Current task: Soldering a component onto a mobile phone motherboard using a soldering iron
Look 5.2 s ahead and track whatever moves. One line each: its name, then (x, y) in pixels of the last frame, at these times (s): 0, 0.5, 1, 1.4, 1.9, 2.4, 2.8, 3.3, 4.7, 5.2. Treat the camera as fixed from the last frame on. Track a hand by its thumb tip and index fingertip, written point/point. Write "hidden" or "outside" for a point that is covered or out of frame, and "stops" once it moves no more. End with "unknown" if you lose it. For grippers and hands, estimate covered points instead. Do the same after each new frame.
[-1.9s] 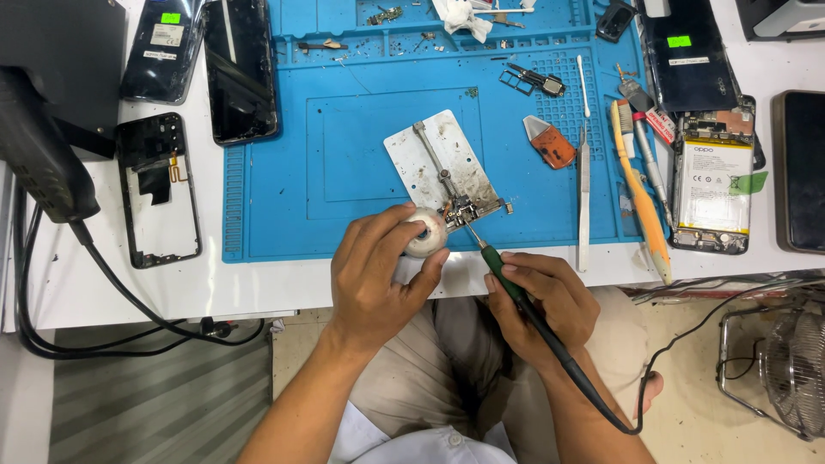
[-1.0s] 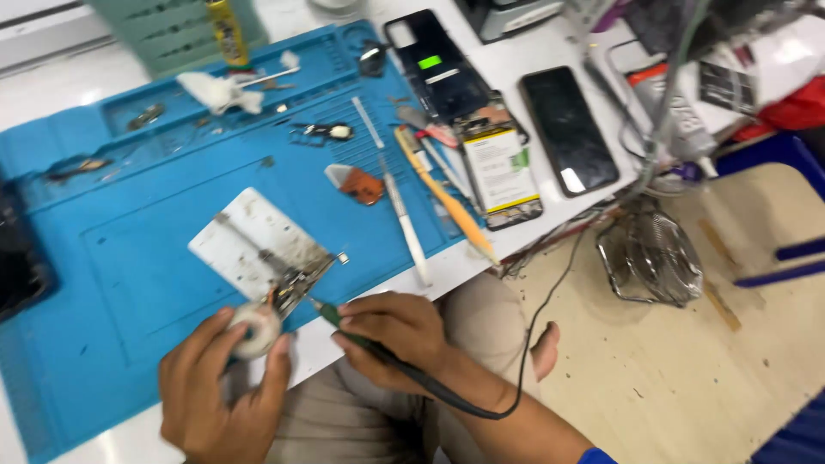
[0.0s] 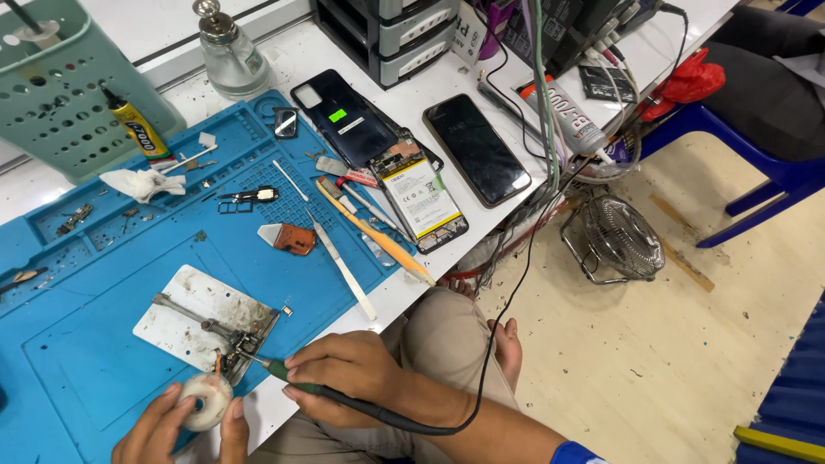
green and black soldering iron: (327, 392) (338, 393) (338, 399) (356, 375) (326, 392) (320, 396) stops
small white spool of desoldering wick: (205, 401) (203, 402) (201, 404) (222, 370) (194, 408) (189, 411) stops
right hand: (285, 390)/(291, 377) (301, 385)/(295, 376) (295, 395)/(297, 380) (311, 359)/(312, 348) (282, 381)/(284, 372) (275, 385)/(278, 375) stops

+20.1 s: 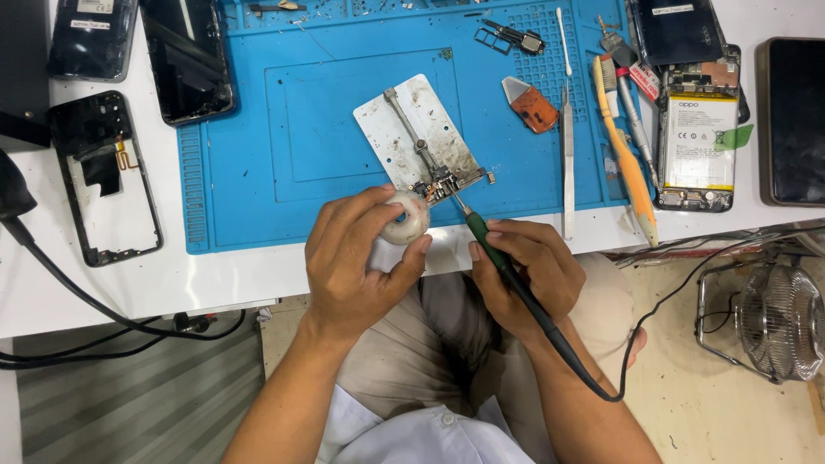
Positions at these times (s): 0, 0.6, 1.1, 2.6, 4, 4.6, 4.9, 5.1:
green and black soldering iron: (516, 280) (514, 280) (514, 280) (517, 282) (520, 283) (537, 289) stops
small white spool of desoldering wick: (405, 218) (404, 218) (406, 218) (405, 218) (407, 218) (304, 144) (273, 99) (276, 84)
left hand: (429, 235)/(400, 209) (430, 235)/(400, 208) (430, 233)/(400, 209) (431, 235)/(399, 208) (432, 235)/(403, 208) (334, 149)/(295, 132) (305, 106)/(269, 86) (302, 96)/(273, 69)
right hand: (477, 239)/(489, 236) (473, 240)/(486, 235) (471, 239)/(484, 236) (478, 244)/(489, 241) (477, 243)/(489, 240) (493, 247)/(501, 242) stops

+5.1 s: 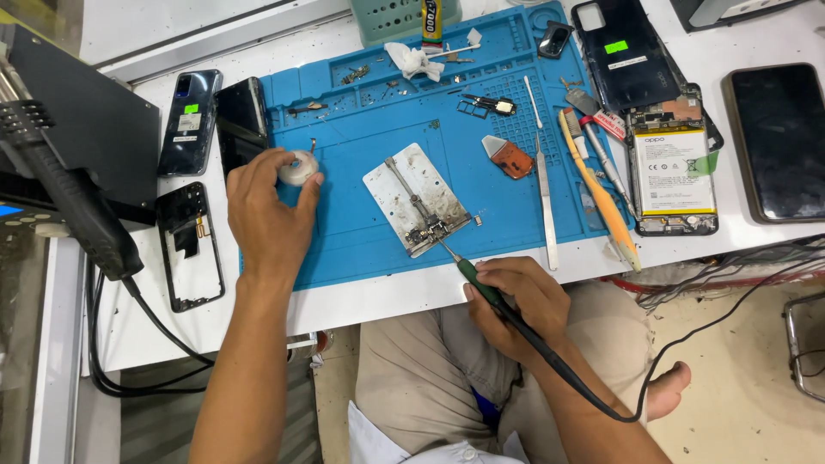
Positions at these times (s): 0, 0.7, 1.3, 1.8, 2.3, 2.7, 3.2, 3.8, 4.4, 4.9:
green and black soldering iron: (512, 316) (515, 316) (526, 323) (519, 317) (519, 317) (525, 319) (546, 324) (804, 449) outside outside
small white spool of desoldering wick: (298, 168) (350, 210) (310, 188) (300, 146) stops
left hand: (316, 174)/(294, 159) (333, 216)/(346, 193) (322, 200)/(307, 183) (319, 157)/(299, 149) (320, 193)/(298, 191) (299, 302)/(292, 336) (320, 299)/(312, 335) (321, 300)/(311, 333) (318, 304)/(310, 338) (322, 304)/(313, 341)
right hand: (469, 278)/(476, 272) (473, 283)/(478, 275) (474, 285)/(486, 278) (474, 283)/(479, 273) (473, 285)/(480, 277) (479, 293)/(491, 284) (504, 299)/(520, 295) (811, 445)/(809, 401) outside outside

